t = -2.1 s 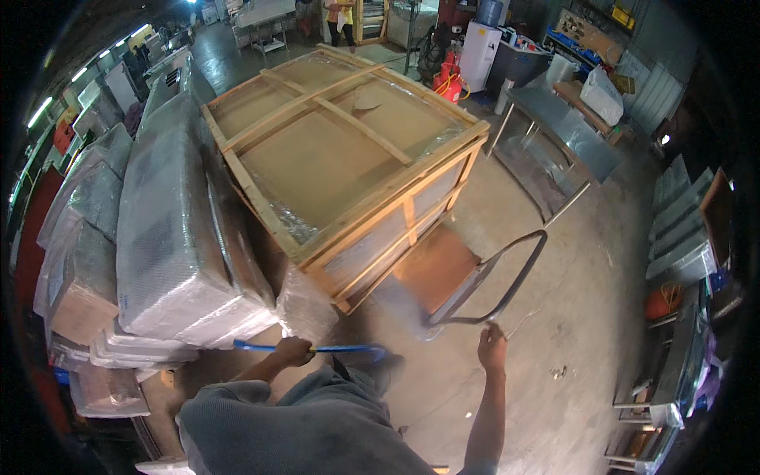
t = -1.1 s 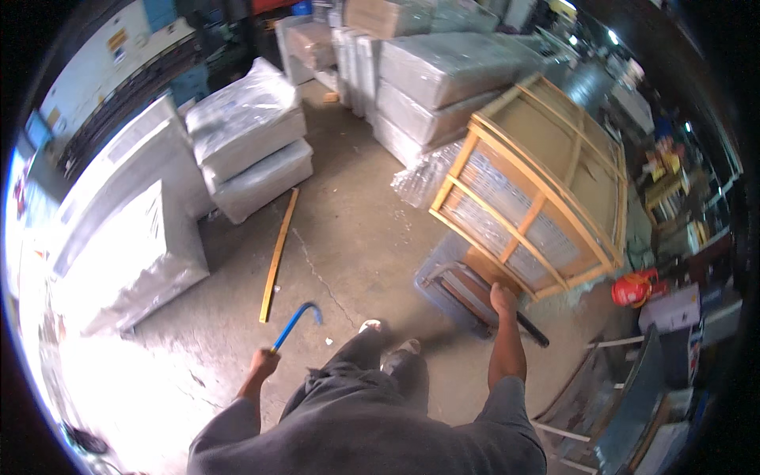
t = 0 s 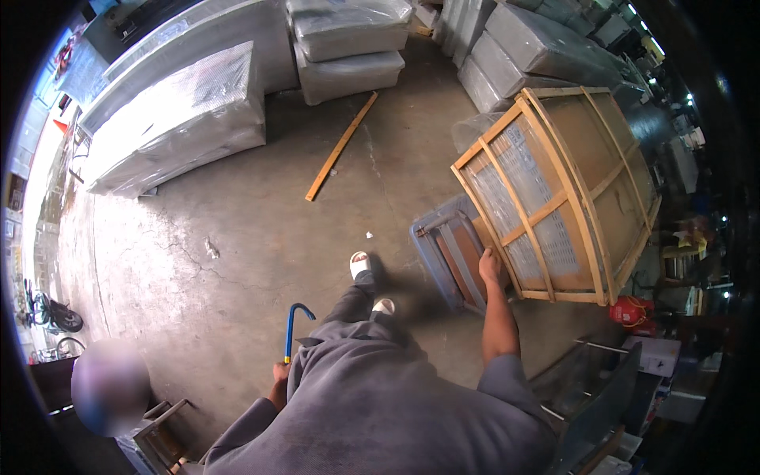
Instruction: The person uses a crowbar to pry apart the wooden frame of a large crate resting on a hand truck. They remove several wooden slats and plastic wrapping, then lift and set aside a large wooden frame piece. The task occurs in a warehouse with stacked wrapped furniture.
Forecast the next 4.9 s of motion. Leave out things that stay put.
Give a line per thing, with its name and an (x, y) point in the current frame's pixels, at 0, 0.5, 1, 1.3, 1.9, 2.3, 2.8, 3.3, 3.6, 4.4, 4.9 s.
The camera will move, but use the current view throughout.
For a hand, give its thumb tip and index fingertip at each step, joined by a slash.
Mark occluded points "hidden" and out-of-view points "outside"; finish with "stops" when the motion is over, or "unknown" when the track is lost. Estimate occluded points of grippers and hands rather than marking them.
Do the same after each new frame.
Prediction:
blue crowbar: (287, 356) (242, 337) (188, 242) (193, 214) (177, 232) (196, 227) (200, 222) (198, 216) (225, 171) (437, 65) (410, 73)
platform hand truck: (457, 255) (437, 274) (426, 297) (419, 308) stops
large wood-framed crate: (558, 196) (539, 197) (525, 186) (529, 203) stops
long wooden slat: (341, 145) (341, 145) (341, 145) (341, 145) (341, 130) (338, 129) (312, 96) (337, 80) stops
left hand: (293, 359)/(288, 364) (247, 338)/(245, 345) (196, 248)/(193, 252) (200, 219)/(196, 224) (179, 236)/(176, 244) (195, 233)/(192, 240) (200, 231)/(197, 238) (205, 218)/(202, 224) (219, 174)/(214, 180) (428, 71)/(430, 72) (413, 73)/(411, 75)
right hand: (484, 245)/(486, 250) (467, 292)/(463, 305) (456, 364)/(455, 376) (357, 326)/(357, 331) (323, 169)/(330, 177) (316, 176)/(324, 175) (297, 130)/(303, 133) (313, 221)/(318, 227) (307, 198)/(310, 204) (414, 67)/(426, 74) (383, 45)/(379, 52)

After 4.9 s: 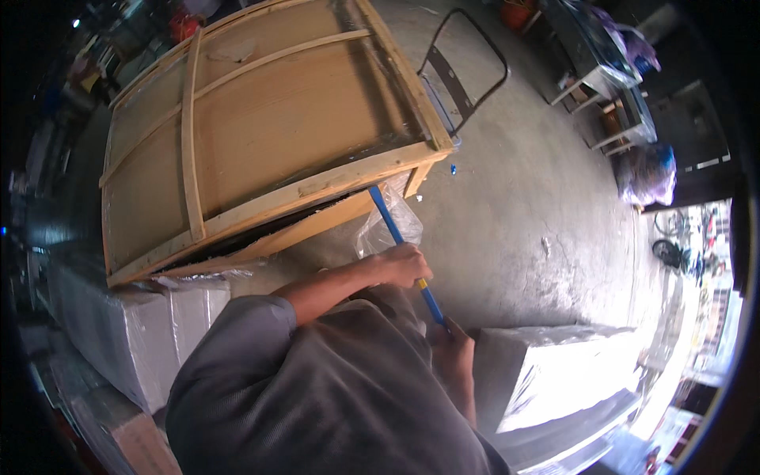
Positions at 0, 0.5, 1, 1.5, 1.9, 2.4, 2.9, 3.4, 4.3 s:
blue crowbar: (417, 275) (400, 255) (384, 246) (391, 261) (394, 259) (376, 245) (386, 262) (398, 237) (392, 263)
left hand: (412, 277)/(414, 275) (397, 255)/(396, 252) (384, 251)/(382, 242) (385, 261)/(386, 256) (385, 257)/(388, 254) (376, 242)/(372, 240) (382, 256)/(382, 254) (396, 235)/(396, 234) (390, 254)/(389, 251)
right hand: (440, 329)/(443, 322) (418, 314)/(420, 302) (401, 288)/(405, 286) (412, 315)/(415, 308) (419, 312)/(426, 304) (395, 277)/(399, 271) (405, 315)/(410, 307) (436, 324)/(440, 294) (419, 326)/(413, 338)

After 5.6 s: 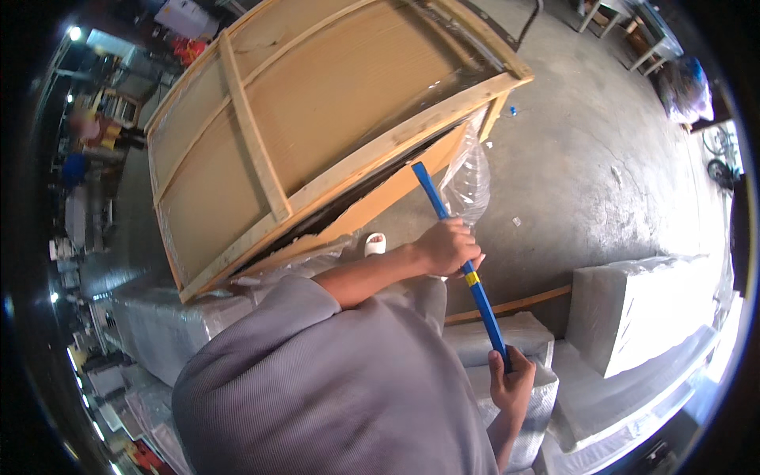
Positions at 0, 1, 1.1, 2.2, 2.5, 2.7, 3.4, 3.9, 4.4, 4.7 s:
blue crowbar: (468, 271) (423, 257) (425, 255) (441, 220) (425, 205) (432, 214) (457, 215) (433, 118) (393, 46) (477, 206)
left hand: (475, 259)/(461, 259) (435, 251)/(421, 248) (436, 247)/(423, 244) (438, 217)/(438, 212) (428, 202)/(426, 200) (431, 211)/(430, 207) (459, 209)/(444, 205) (456, 133)/(441, 141) (427, 80)/(421, 101) (483, 191)/(475, 192)
right hand: (491, 350)/(493, 359) (425, 341)/(424, 342) (426, 335)/(426, 337) (461, 262)/(465, 271) (442, 241)/(445, 246) (450, 253)/(453, 257) (481, 309)/(488, 272) (436, 100)/(426, 96) outside (522, 280)/(524, 264)

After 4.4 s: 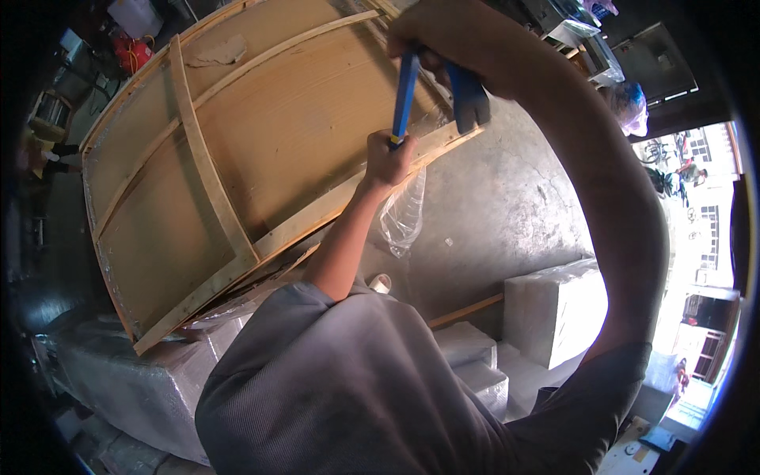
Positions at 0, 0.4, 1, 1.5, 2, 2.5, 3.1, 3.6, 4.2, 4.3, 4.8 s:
blue crowbar: (403, 113) (449, 255) (417, 283) (422, 262) (388, 254) (397, 256) (401, 253) (362, 145) (384, 318) (368, 324) (319, 334)
left hand: (411, 137)/(403, 158) (448, 238)/(440, 239) (419, 265)/(407, 269) (419, 255)/(403, 252) (389, 255)/(386, 249) (395, 258)/(396, 253) (401, 230)/(388, 241) (384, 159)/(382, 164) (392, 311)/(387, 309) (376, 319)/(371, 318) (327, 303)/(314, 313)
right hand: (388, 66)/(390, 55) (493, 315)/(492, 302) (451, 338)/(457, 323) (470, 312)/(474, 302) (420, 286)/(427, 285) (433, 292)/(433, 290) (461, 318)/(480, 290) (378, 60)/(383, 37) (434, 384)/(440, 382) (415, 385)/(415, 387) (366, 395)/(367, 379)

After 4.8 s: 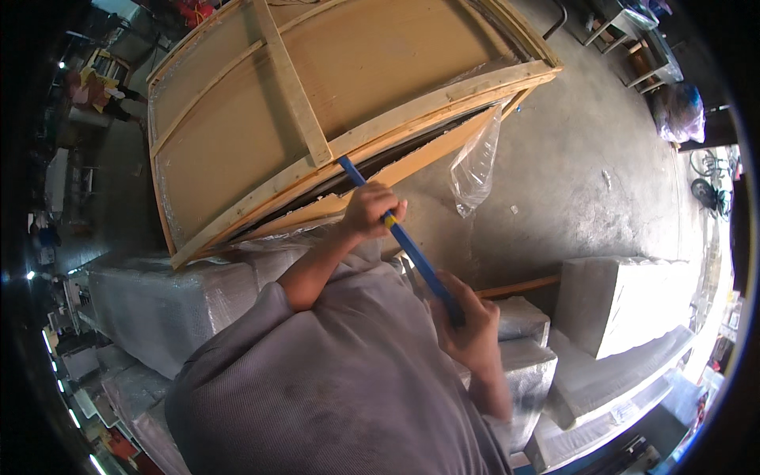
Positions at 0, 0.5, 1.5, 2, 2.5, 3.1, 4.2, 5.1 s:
blue crowbar: (392, 224) (407, 225) (413, 271) (351, 263) (293, 238) (264, 148) (328, 262) (347, 231)
left hand: (403, 203)/(386, 212) (406, 224)/(404, 221) (410, 271)/(412, 268) (358, 260)/(352, 258) (324, 219)/(313, 222) (305, 148)/(299, 155) (334, 260)/(324, 256) (344, 232)/(342, 231)
right hand: (437, 297)/(443, 273) (447, 279)/(455, 276) (448, 326)/(455, 321) (389, 328)/(396, 321) (307, 316)/(299, 290) (215, 92)/(239, 77) (365, 331)/(377, 337) (373, 260)/(380, 248)

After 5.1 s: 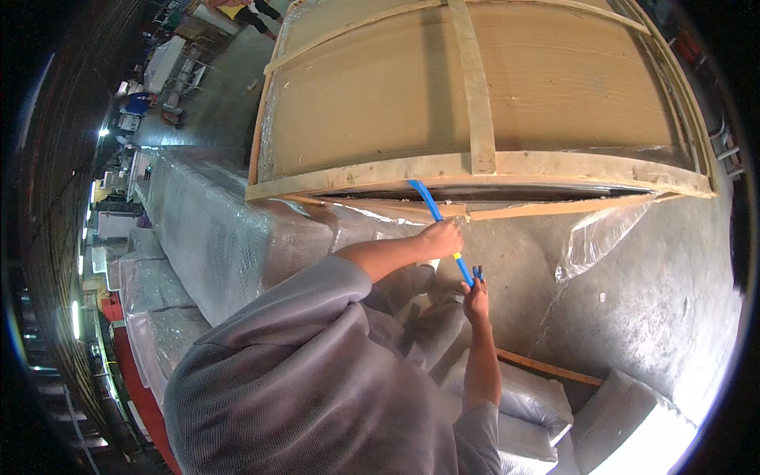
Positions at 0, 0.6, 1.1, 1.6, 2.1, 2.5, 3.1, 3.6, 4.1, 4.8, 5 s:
blue crowbar: (452, 247) (420, 322) (372, 296) (355, 304) (343, 299) (387, 280) (396, 250) (361, 288) (383, 290) (353, 273) (331, 230)
left hand: (452, 248)/(450, 246) (431, 327)/(427, 320) (385, 307)/(379, 295) (358, 310)/(360, 302) (349, 297)/(350, 293) (383, 280)/(385, 276) (394, 250)/(393, 248) (379, 288)/(366, 276) (380, 284)/(381, 279) (376, 260)/(365, 253) (370, 231)/(364, 225)
right hand: (462, 287)/(474, 278) (431, 419)/(437, 414) (353, 390)/(365, 388) (321, 392)/(331, 398) (309, 387)/(319, 387) (388, 338)/(397, 339) (408, 287)/(412, 291) (345, 383)/(371, 354) (379, 358)/(396, 347) (343, 382)/(355, 348) (284, 314)/(305, 282)

